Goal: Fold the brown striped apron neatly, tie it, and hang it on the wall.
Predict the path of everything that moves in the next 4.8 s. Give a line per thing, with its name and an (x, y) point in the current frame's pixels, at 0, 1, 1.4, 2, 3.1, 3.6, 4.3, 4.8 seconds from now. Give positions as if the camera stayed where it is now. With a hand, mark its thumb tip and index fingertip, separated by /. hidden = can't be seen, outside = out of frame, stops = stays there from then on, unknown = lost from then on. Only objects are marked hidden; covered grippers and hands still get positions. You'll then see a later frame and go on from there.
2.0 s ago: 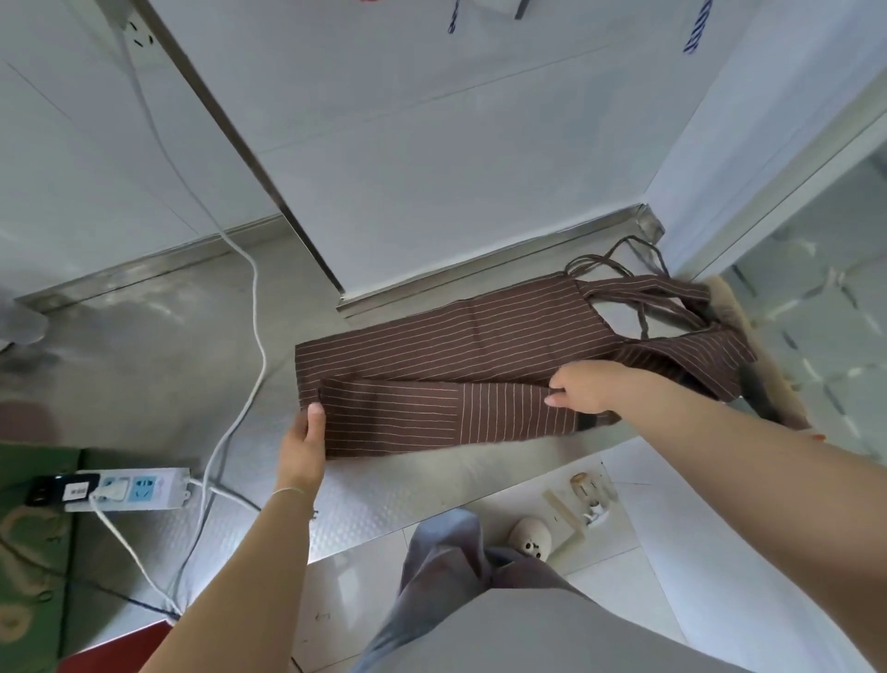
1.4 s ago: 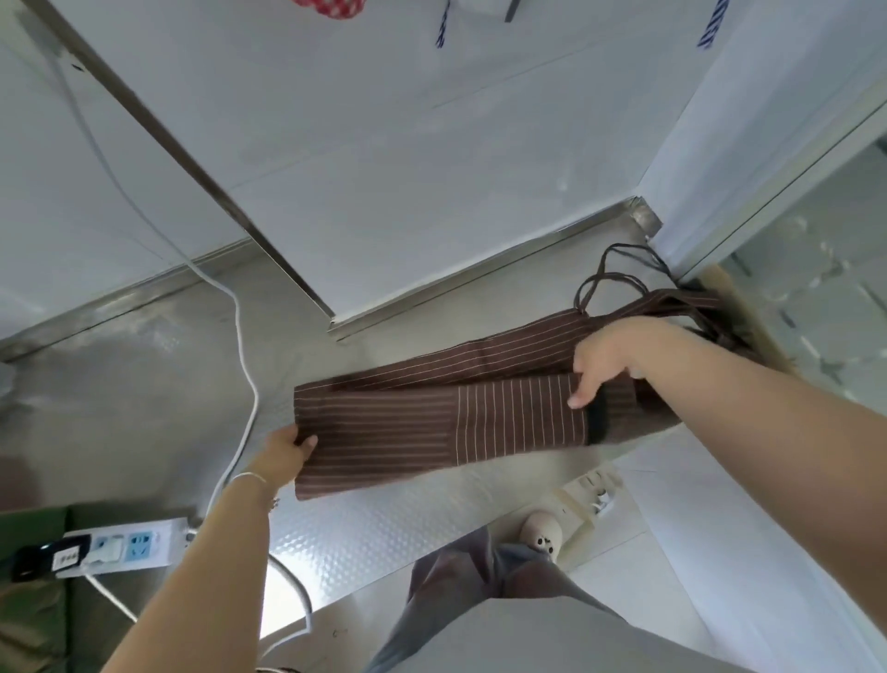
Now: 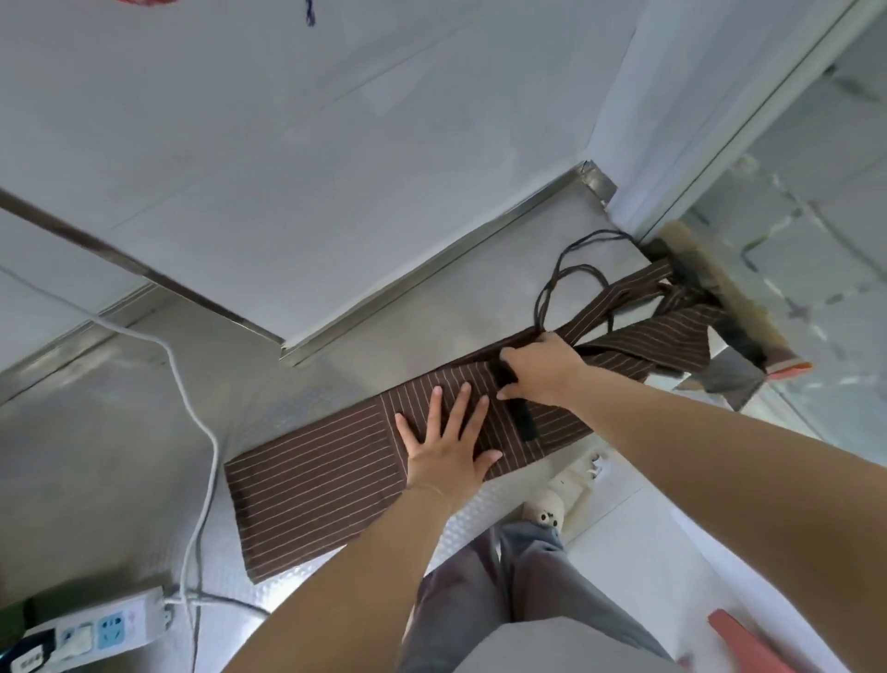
brown striped apron: (478, 409) (540, 393) (538, 428) (684, 367) outside outside (598, 357) (559, 387)
left hand: (497, 445)/(481, 395) (540, 370)/(515, 329) (562, 381)/(542, 377) (695, 218)/(700, 244) unknown
right hand: (497, 392)/(510, 366) (589, 405)/(584, 416) (616, 406)/(600, 411) outside/(869, 232) unknown

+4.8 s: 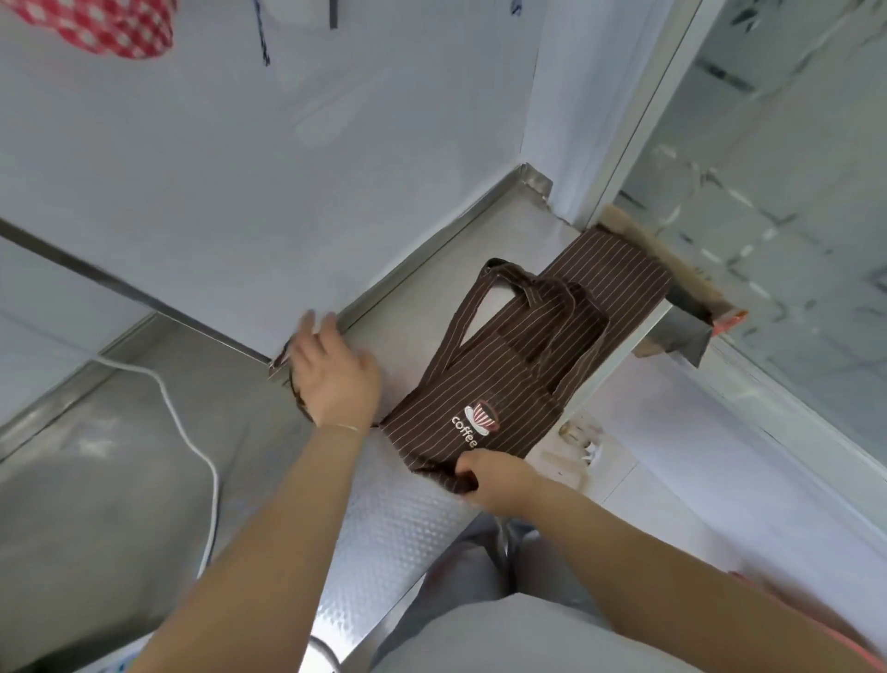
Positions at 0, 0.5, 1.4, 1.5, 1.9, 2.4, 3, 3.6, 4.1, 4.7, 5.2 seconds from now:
brown striped apron: (527, 361) (521, 368) (530, 357) (531, 357) (529, 359) (528, 363) (521, 370) (534, 351) (540, 334) (494, 389) (470, 411)
left hand: (361, 355)/(335, 322) (475, 386)/(447, 362) (458, 396)/(449, 392) (459, 385)/(446, 389) (463, 372)/(446, 357) (509, 401)/(493, 359) (523, 411)/(493, 351) (575, 395)/(551, 317) (578, 382)/(568, 320) (390, 342)/(436, 381) (421, 394)/(411, 396)
right hand: (460, 494)/(459, 480) (548, 320)/(546, 316) (563, 286)/(541, 263) (572, 296)/(561, 304) (543, 280)/(551, 283) (568, 315)/(558, 303) (538, 364)/(529, 349) (641, 295)/(666, 308) (645, 251)/(645, 255) (469, 428)/(482, 423) (457, 498)/(446, 481)

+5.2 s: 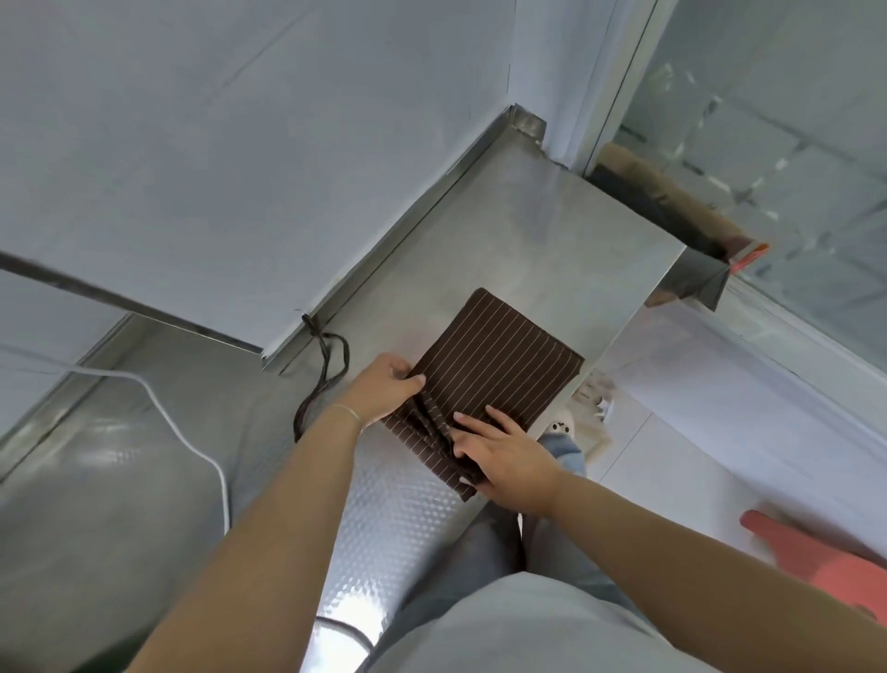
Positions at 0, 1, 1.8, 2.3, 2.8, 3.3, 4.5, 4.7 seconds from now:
brown striped apron: (478, 382) (477, 405) (492, 345) (506, 328) (497, 334) (495, 333) (493, 319) (491, 315)
left hand: (424, 369)/(413, 373) (409, 407)/(408, 400) (440, 355)/(451, 311) (487, 349)/(501, 308) (479, 437)/(485, 390) (479, 401)/(482, 393) (459, 365)/(459, 364) (485, 388)/(494, 372)
right hand: (473, 473)/(460, 456) (481, 350)/(467, 321) (535, 367)/(561, 353) (506, 412)/(499, 376) (521, 417)/(497, 398) (541, 414)/(525, 397) (558, 402)/(524, 370) (552, 403)/(520, 373)

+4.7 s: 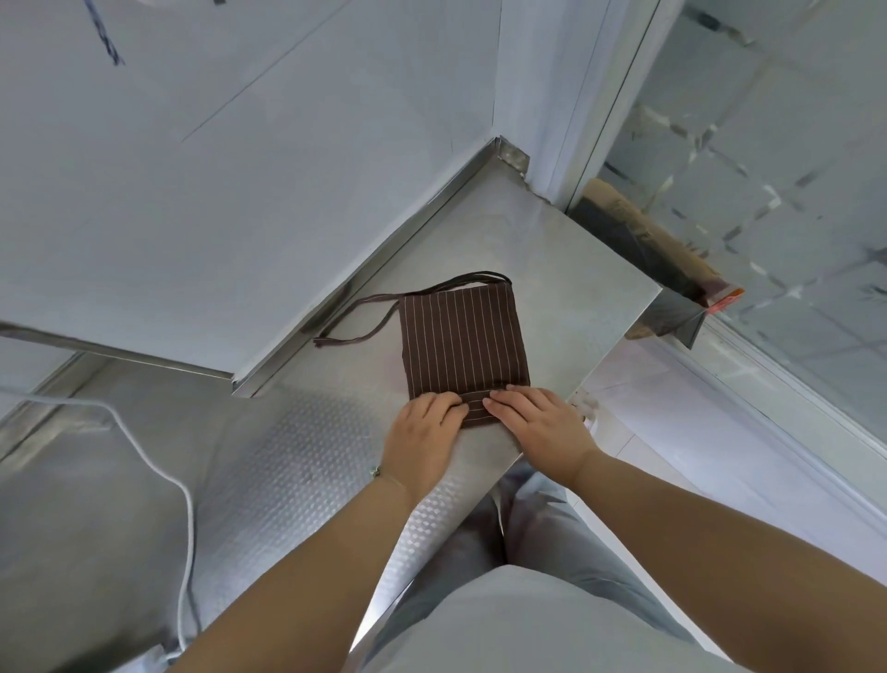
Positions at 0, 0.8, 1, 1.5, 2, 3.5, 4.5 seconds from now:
brown striped apron: (464, 350) (463, 354) (465, 351) (464, 348) (463, 362) (488, 314) (481, 154)
left hand: (453, 424)/(464, 407) (429, 378)/(401, 387) (433, 374)/(398, 384) (439, 382)/(437, 362) (441, 355)/(425, 350) (488, 347)/(481, 322) (475, 213)/(425, 116)
right hand: (522, 440)/(490, 409) (503, 374)/(510, 355) (482, 416)/(473, 388) (479, 382)/(465, 357) (486, 402)/(486, 358) (478, 310)/(490, 277) (552, 63)/(548, 93)

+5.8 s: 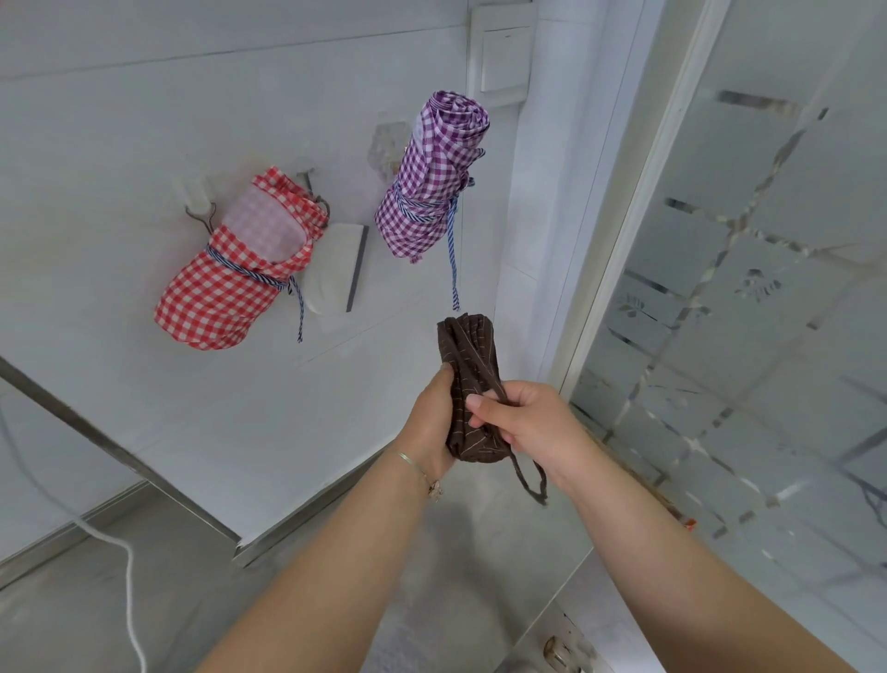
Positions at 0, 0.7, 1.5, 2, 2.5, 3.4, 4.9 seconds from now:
brown striped apron: (471, 386) (469, 381) (554, 431) (547, 366) (525, 330) (578, 426) (477, 366)
left hand: (450, 359)/(495, 380) (474, 371)/(490, 386) (518, 457)/(531, 418) (523, 433)/(496, 325) (522, 393)/(493, 310) (565, 397)/(518, 428) (427, 350)/(458, 374)
right hand: (468, 397)/(470, 407) (475, 387)/(455, 409) (468, 390)/(495, 399) unknown

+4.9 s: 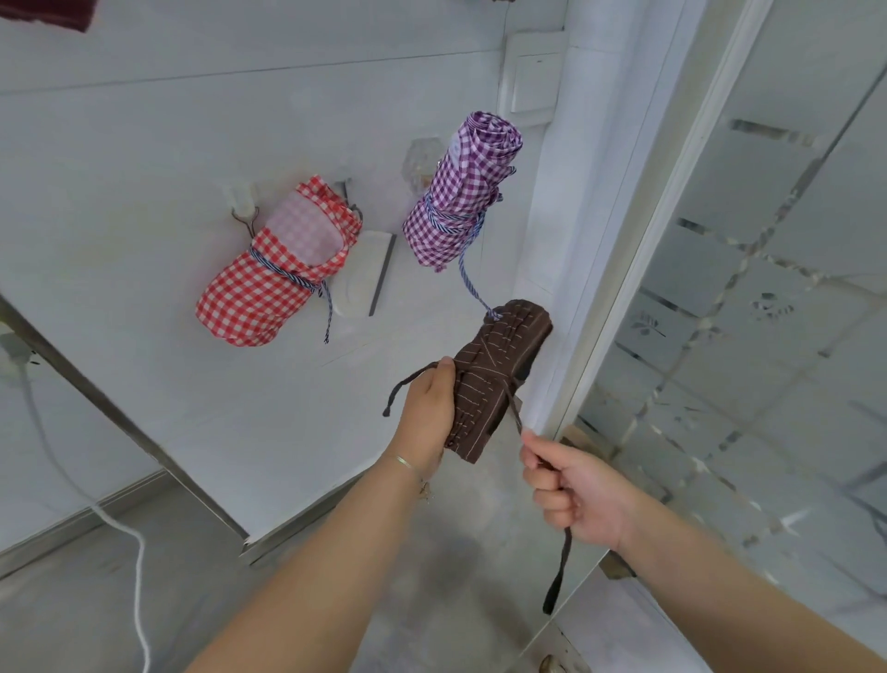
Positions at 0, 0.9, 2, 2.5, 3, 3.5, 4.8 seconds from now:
brown striped apron: (496, 375) (539, 356) (522, 348) (503, 337) (498, 375) (543, 368) (492, 449)
left hand: (447, 357)/(476, 382) (480, 337)/(495, 374) (434, 306)/(451, 342) (437, 328)/(465, 348) (452, 319)/(440, 330) (460, 292)/(472, 321) (446, 348)/(467, 362)
right hand: (520, 436)/(539, 466) (523, 357)/(519, 354) (543, 384)/(542, 415) (536, 366)/(545, 402) (550, 368)/(553, 377) (529, 383)/(533, 373) (507, 383)/(507, 388)

